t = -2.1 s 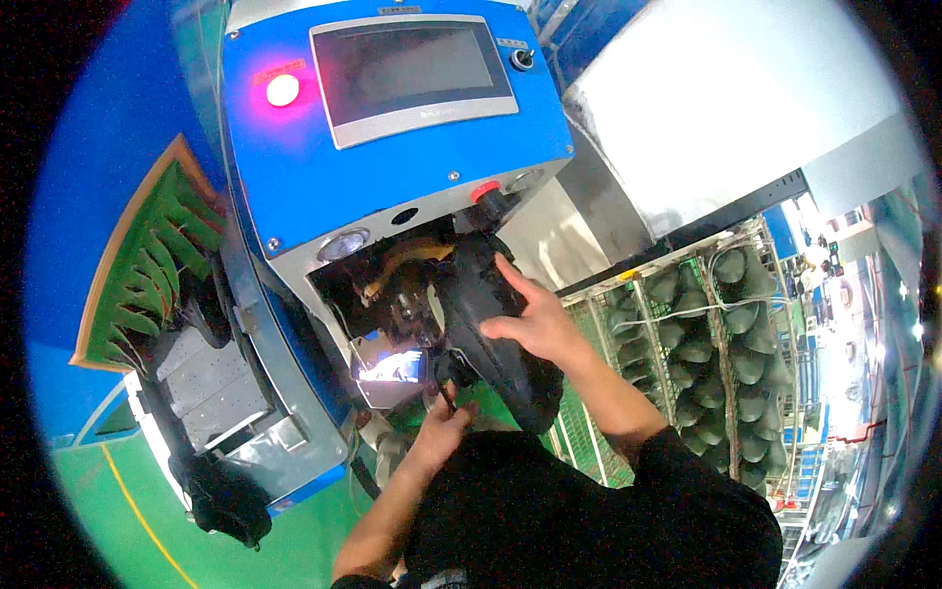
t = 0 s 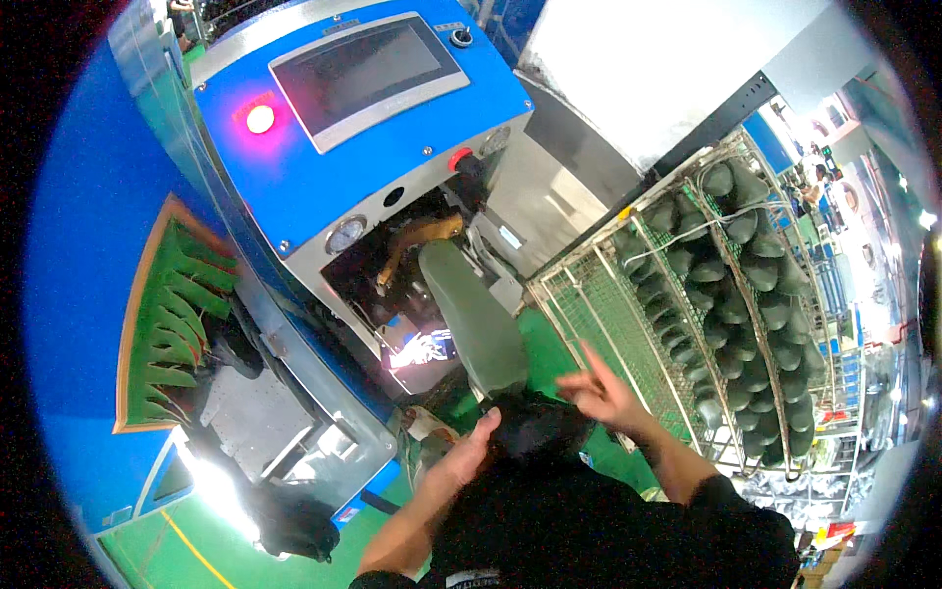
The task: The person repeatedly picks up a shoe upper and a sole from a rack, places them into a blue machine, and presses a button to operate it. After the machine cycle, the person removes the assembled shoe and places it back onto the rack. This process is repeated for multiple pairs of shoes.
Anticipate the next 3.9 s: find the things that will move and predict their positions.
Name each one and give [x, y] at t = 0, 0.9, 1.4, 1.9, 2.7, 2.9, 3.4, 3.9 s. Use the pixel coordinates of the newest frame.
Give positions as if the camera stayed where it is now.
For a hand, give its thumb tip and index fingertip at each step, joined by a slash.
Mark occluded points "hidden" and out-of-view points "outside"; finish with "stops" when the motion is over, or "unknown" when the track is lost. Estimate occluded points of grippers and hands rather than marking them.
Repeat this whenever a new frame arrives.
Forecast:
black shoe: [533, 427] [575, 389] [626, 379] [576, 373] [318, 512] [299, 506] [326, 527] outside
green shoe last: [474, 317] [684, 338] [791, 402] [788, 353] hidden hidden hidden hidden
black shoe: [294, 523] [294, 523] [294, 523] [294, 523] [294, 523] [294, 523] outside outside
left hand: [497, 404]/[522, 413] [562, 428]/[544, 400] [610, 401]/[607, 372] [567, 382]/[535, 360] [313, 584]/[299, 549] [317, 530]/[298, 526] [369, 549]/[357, 558] outside
right hand: [578, 402]/[577, 352] [678, 396]/[650, 389] [772, 442]/[771, 423] [788, 408]/[787, 402] [617, 283]/[608, 281] [537, 334]/[530, 316] [535, 362]/[519, 331] [483, 379]/[453, 359]

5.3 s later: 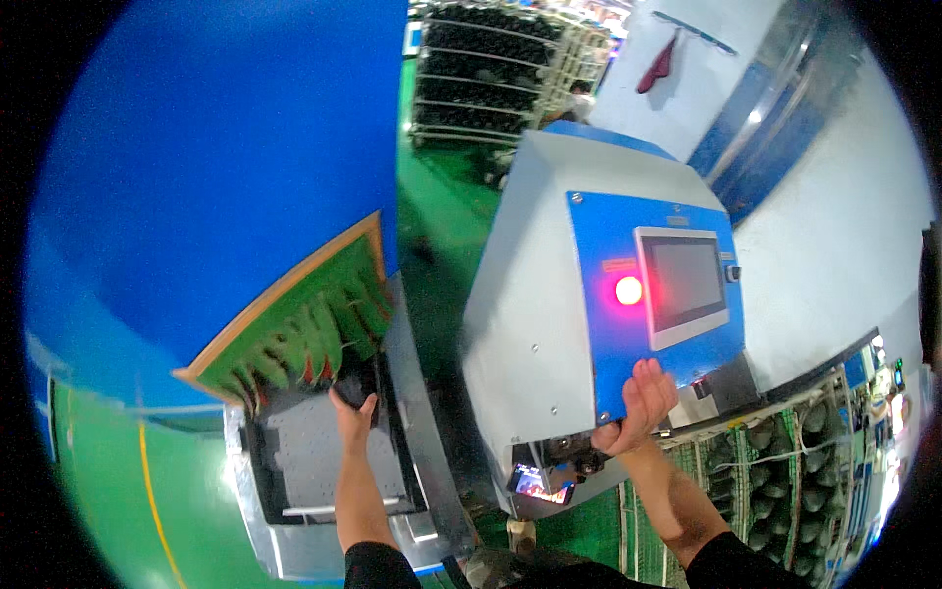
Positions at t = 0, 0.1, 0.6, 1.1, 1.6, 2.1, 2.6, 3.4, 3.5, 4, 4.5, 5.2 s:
black shoe: [353, 383] [353, 385] [325, 464] [324, 541] [340, 549] [346, 546] [387, 545] [381, 541] [381, 537] [387, 540] [451, 573] [693, 538]
green shoe last: hidden hidden hidden hidden [302, 527] [315, 519] [368, 510] [372, 510] [372, 507] [371, 508] [365, 519] [654, 494]
left hand: [370, 398]/[333, 386] [369, 401]/[334, 385] [301, 475]/[294, 466] [348, 580]/[315, 565] [391, 578]/[364, 575] [387, 584]/[368, 578] [429, 578]/[420, 568] [394, 536]/[355, 529] [396, 535]/[355, 529] [399, 538]/[359, 528] outside/[410, 563] [495, 572]/[497, 553]
right hand: [610, 424]/[631, 378] [604, 426]/[621, 381] [599, 422]/[609, 376] [582, 410]/[601, 370] [600, 401]/[617, 361] [602, 403]/[619, 359] [605, 403]/[623, 360] [606, 408]/[622, 362] [606, 408]/[622, 362] [611, 417]/[630, 371] outside/[535, 527] [719, 515]/[673, 512]

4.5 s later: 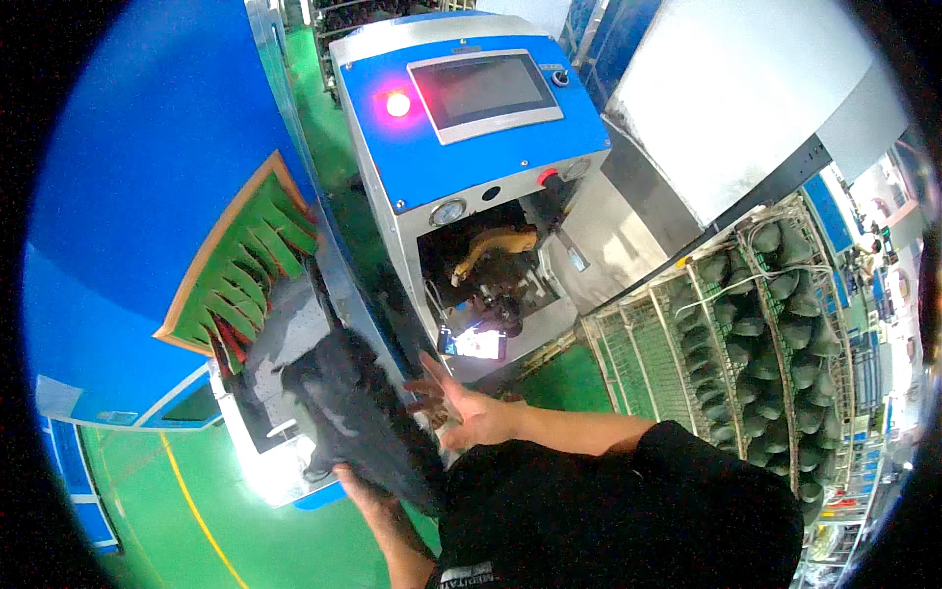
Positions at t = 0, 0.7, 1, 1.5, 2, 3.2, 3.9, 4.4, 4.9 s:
black shoe: [368, 420] [596, 362] [630, 351] [604, 360] [596, 356] [595, 319] [599, 306] [629, 355] [625, 362]
green shoe last: [299, 383] [552, 314] [595, 310] [565, 312] [559, 304] hidden hidden [605, 304] [591, 310]
left hand: [327, 461]/[352, 430] [376, 393]/[387, 381] [615, 393]/[568, 334] [505, 367]/[491, 346] [522, 387]/[525, 386] [546, 367]/[537, 353] [532, 353]/[533, 352] [569, 380]/[570, 359] [572, 386]/[570, 365]
right hand: [442, 441]/[427, 356] [648, 340]/[594, 342] [678, 318]/[626, 315] [643, 335]/[613, 318] [630, 337]/[607, 310] [604, 338]/[631, 308] [601, 326]/[585, 311] [641, 348]/[620, 350] [648, 337]/[619, 341]

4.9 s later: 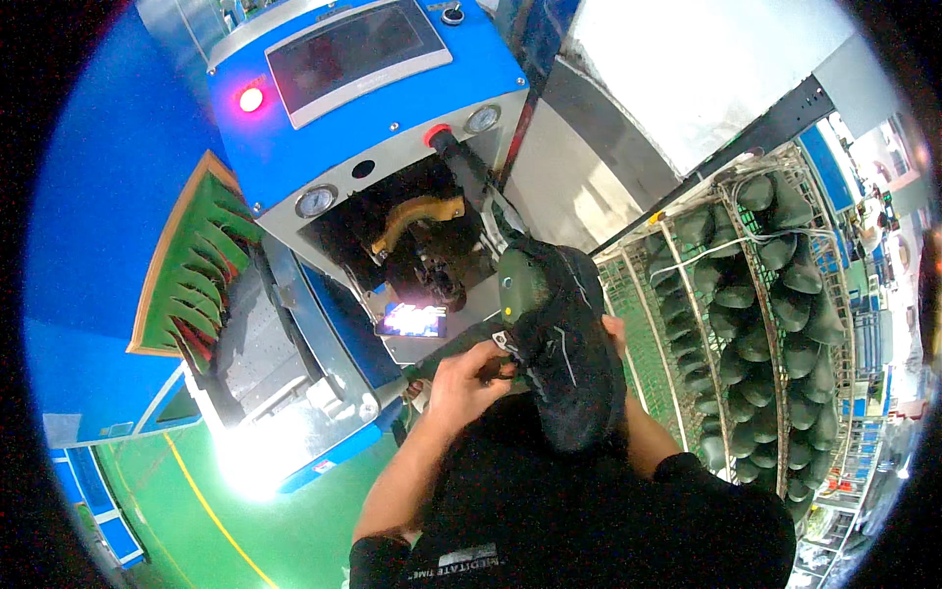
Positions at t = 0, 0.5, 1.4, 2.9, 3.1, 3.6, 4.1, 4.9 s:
black shoe: [565, 346] [540, 339] [545, 343] [471, 294] [461, 289] [437, 261] [440, 259] [438, 275]
green shoe last: [521, 284] [493, 285] [500, 290] hidden hidden hidden hidden hidden
left hand: [501, 375]/[496, 351] [474, 376]/[474, 356] [498, 391]/[499, 393] [467, 330]/[475, 315] [459, 330]/[470, 319] [429, 376]/[439, 375] [414, 366]/[418, 363] [453, 215]/[434, 220]
right hand: [595, 315]/[560, 319] [585, 312]/[546, 317] [590, 324]/[556, 317] [433, 292]/[430, 221] [428, 287]/[437, 215] [423, 281]/[432, 215] [437, 302]/[446, 237] [429, 303]/[475, 261]

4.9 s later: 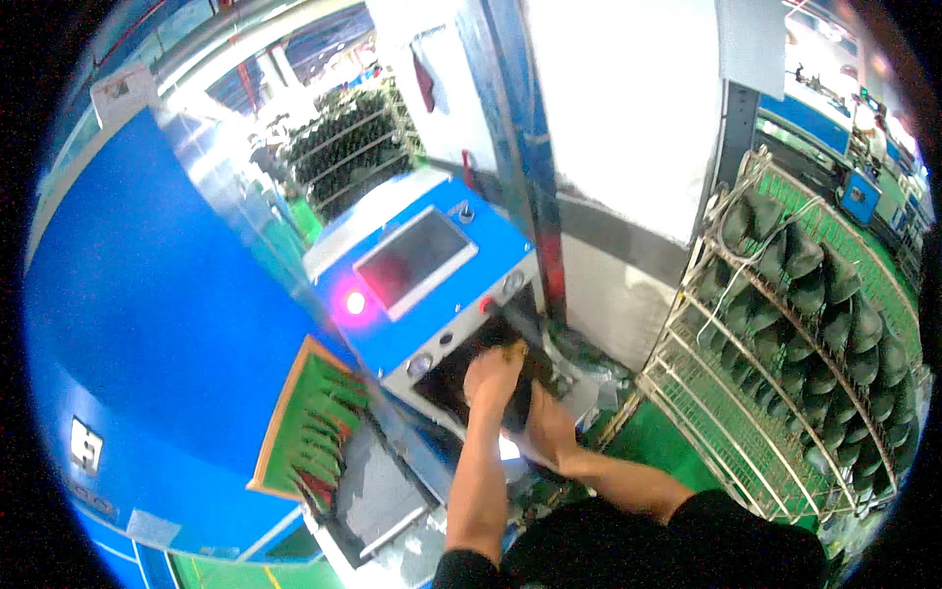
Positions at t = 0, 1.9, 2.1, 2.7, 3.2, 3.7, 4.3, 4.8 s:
black shoe: [518, 405] hidden hidden hidden [562, 519] [395, 571] [370, 513] [370, 513]
left hand: [517, 359]/[506, 366] [743, 417]/[730, 422] [757, 411]/[741, 415] [733, 406]/[716, 409] [526, 529]/[526, 532] outside [340, 514]/[328, 515] [363, 478]/[352, 484]

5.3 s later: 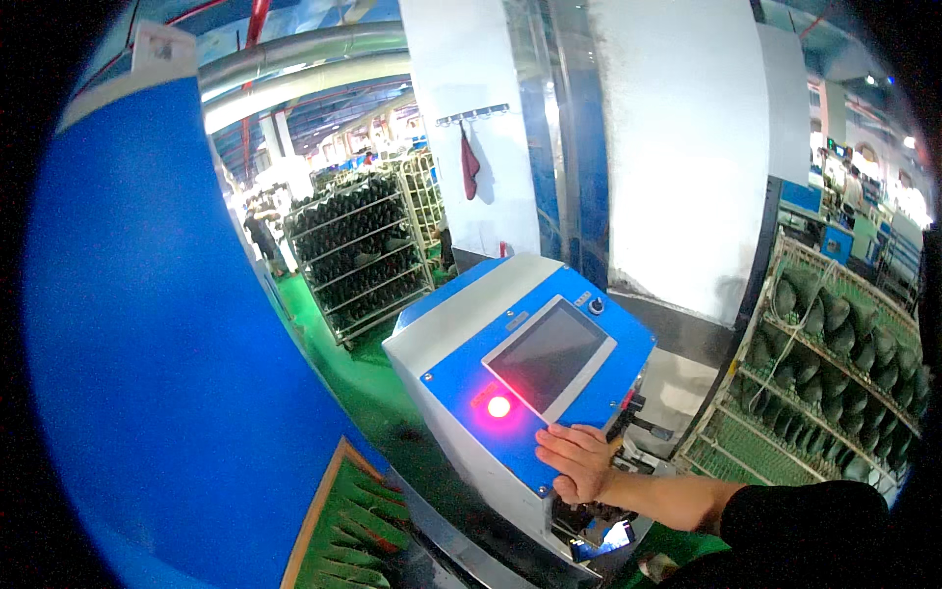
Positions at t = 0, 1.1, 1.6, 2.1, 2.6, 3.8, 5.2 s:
black shoe: hidden outside outside outside [668, 521] [711, 483] [729, 494]
left hand: [468, 583]/[442, 588] outside outside outside/[549, 585] [610, 583]/[596, 560] [670, 517]/[662, 514] [706, 516]/[700, 512]
right hand: [558, 473]/[543, 450] [651, 538]/[646, 537] [669, 535]/[668, 535] outside/[629, 542] [695, 514]/[658, 463] [729, 478]/[721, 419] [734, 458]/[705, 482]

